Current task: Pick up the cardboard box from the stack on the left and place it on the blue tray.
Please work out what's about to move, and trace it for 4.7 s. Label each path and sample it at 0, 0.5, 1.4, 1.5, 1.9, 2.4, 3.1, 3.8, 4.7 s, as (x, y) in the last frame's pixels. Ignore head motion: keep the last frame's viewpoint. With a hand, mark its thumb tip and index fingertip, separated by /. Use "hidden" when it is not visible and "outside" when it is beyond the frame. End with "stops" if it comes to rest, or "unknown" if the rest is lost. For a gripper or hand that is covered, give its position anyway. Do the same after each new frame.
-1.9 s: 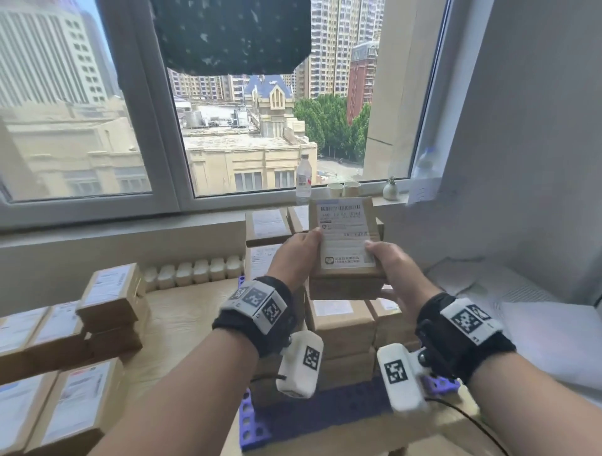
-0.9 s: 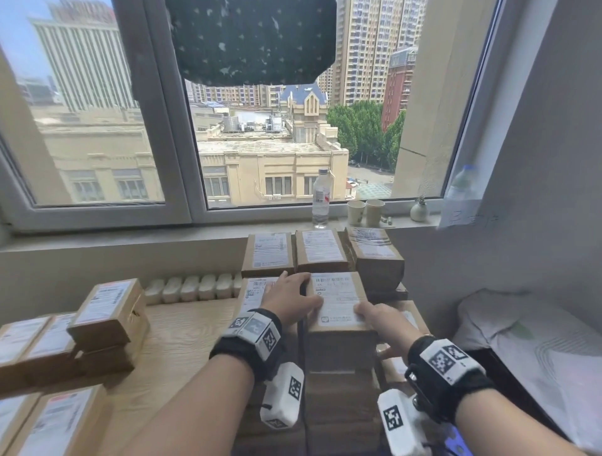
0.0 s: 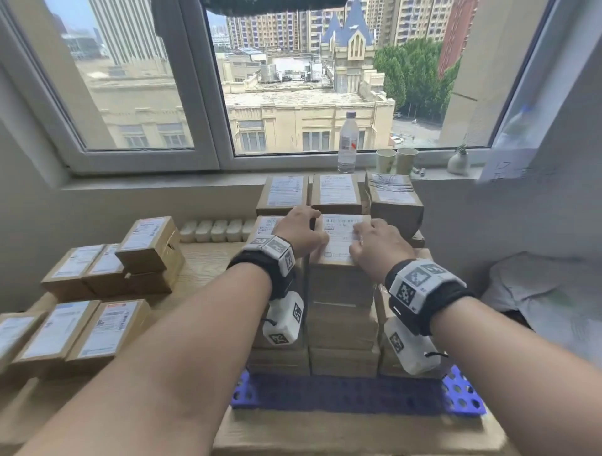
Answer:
cardboard box with red-marked wrinkled label: (149, 244) (149, 244) (149, 244) (149, 244) (149, 244) (147, 240) (142, 245) (107, 288) (212, 318)
left hand: (325, 234)/(319, 213) (254, 243)/(255, 227) (47, 296)/(57, 285) (47, 297)/(58, 286) (77, 265)/(84, 256) (123, 241)/(121, 241) (110, 243)/(112, 249) (58, 279)/(76, 293) (144, 322)/(174, 297)
right hand: (355, 239)/(357, 229) (276, 233)/(274, 233) (94, 292)/(97, 298) (89, 289)/(92, 295) (109, 267)/(119, 263) (142, 249)/(159, 242) (142, 255)/(145, 255) (116, 302)/(119, 297) (225, 325)/(248, 313)

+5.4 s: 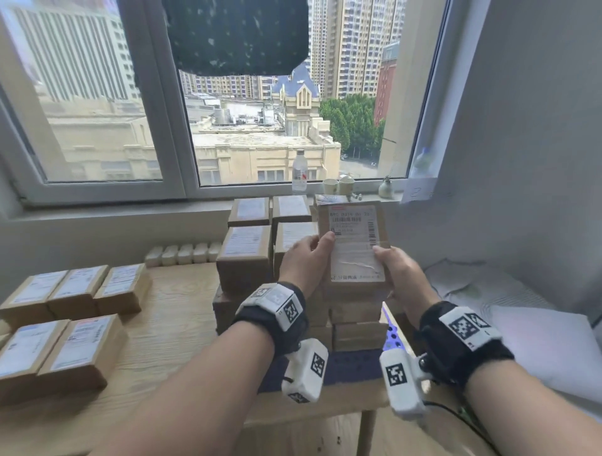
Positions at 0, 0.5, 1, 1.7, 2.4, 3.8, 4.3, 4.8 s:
cardboard box with red-marked wrinkled label: (354, 249) (357, 233) (348, 247) stops
left hand: (332, 229)/(330, 240) (329, 214)/(321, 209) (334, 239)/(330, 226) (315, 241)/(310, 231) (195, 317)/(198, 303) outside outside outside
right hand: (373, 246)/(368, 250) (371, 224)/(367, 234) (358, 239)/(356, 253) (353, 239)/(350, 237) (225, 319)/(226, 319) outside outside outside

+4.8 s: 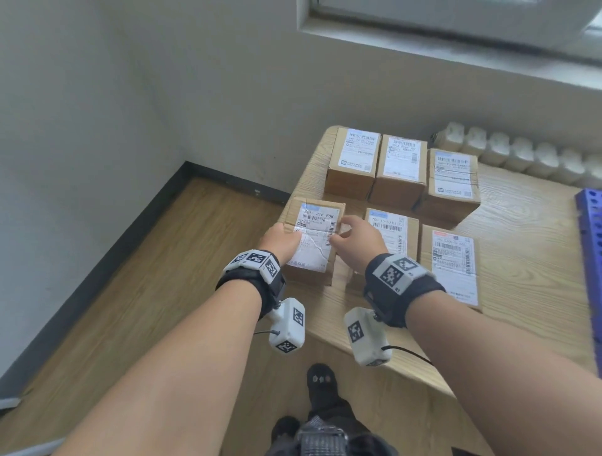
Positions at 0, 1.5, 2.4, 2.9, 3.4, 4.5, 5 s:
cardboard box with blue-marked creased label: (312, 239) outside outside outside outside outside outside
left hand: (297, 232)/(298, 233) outside outside outside outside (498, 195)/(478, 172) (389, 218)/(378, 195)
right hand: (333, 235)/(337, 220) outside outside outside outside (575, 220)/(555, 197) (430, 237)/(429, 229)

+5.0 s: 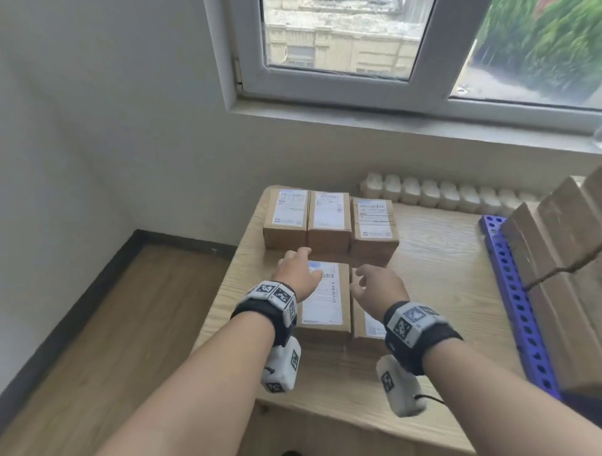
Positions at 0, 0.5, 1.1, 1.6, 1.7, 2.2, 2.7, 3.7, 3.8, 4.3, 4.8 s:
cardboard box with blue-marked barcode label: (323, 301) (316, 296) (319, 283) (374, 272) (403, 279) outside outside outside outside outside outside
left hand: (317, 269)/(307, 248) (317, 285)/(303, 282) (309, 256)/(303, 255) (368, 248)/(354, 231) (393, 251)/(377, 233) outside/(584, 233) outside outside outside outside outside
right hand: (353, 281)/(354, 273) (338, 291)/(341, 292) (344, 270)/(348, 259) (415, 263)/(411, 247) (446, 270)/(441, 251) outside outside outside outside outside outside

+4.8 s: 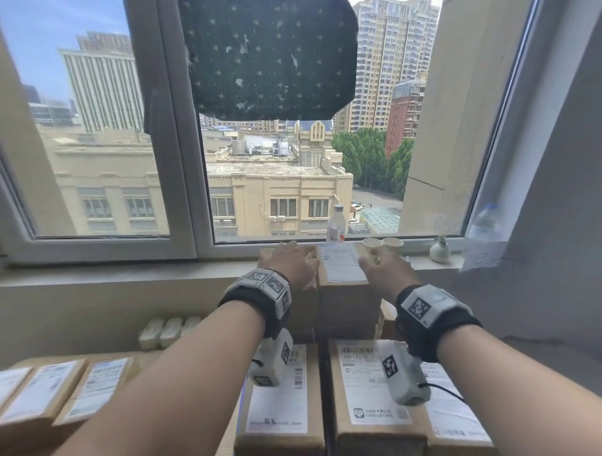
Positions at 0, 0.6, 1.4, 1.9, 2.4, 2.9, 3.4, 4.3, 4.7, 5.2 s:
cardboard box with blue-marked barcode label: (344, 279) (357, 274) stops
cardboard box with red-marked barcode label: outside outside outside outside outside outside outside outside (240, 395) (448, 275)
left hand: (317, 257)/(314, 243) (254, 291)/(248, 273) outside outside outside outside outside outside/(95, 422) (227, 326)/(232, 292) (438, 226)/(398, 245)
right hand: (361, 256)/(369, 249) (297, 282)/(292, 267) (31, 383)/(42, 372) outside/(15, 445) outside/(96, 451) outside outside outside/(174, 454) (276, 355)/(311, 312) (462, 258)/(455, 244)

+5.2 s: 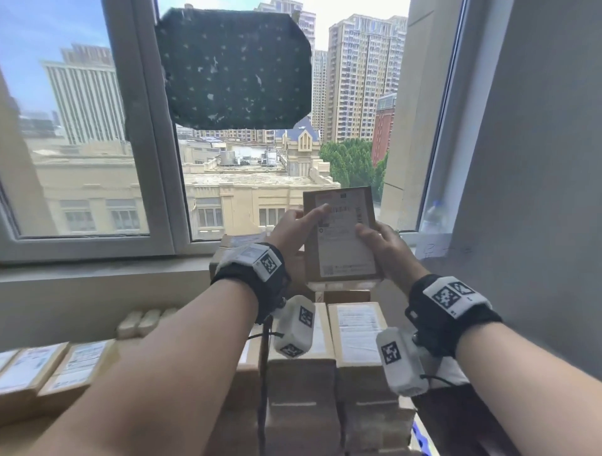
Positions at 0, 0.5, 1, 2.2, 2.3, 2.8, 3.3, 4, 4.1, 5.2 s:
cardboard box with red-marked barcode label: (342, 237) (356, 233) (341, 254) (345, 255) (345, 255) (345, 255) hidden hidden hidden hidden
left hand: (335, 202)/(321, 223) (320, 212)/(319, 227) (327, 247)/(321, 239) (280, 269)/(272, 253) (263, 272)/(254, 259) (119, 310)/(119, 295) outside outside outside outside
right hand: (353, 224)/(363, 220) (365, 219)/(367, 232) (345, 239)/(344, 255) (297, 261)/(298, 248) (281, 263)/(281, 255) (143, 302)/(148, 304) outside outside outside outside

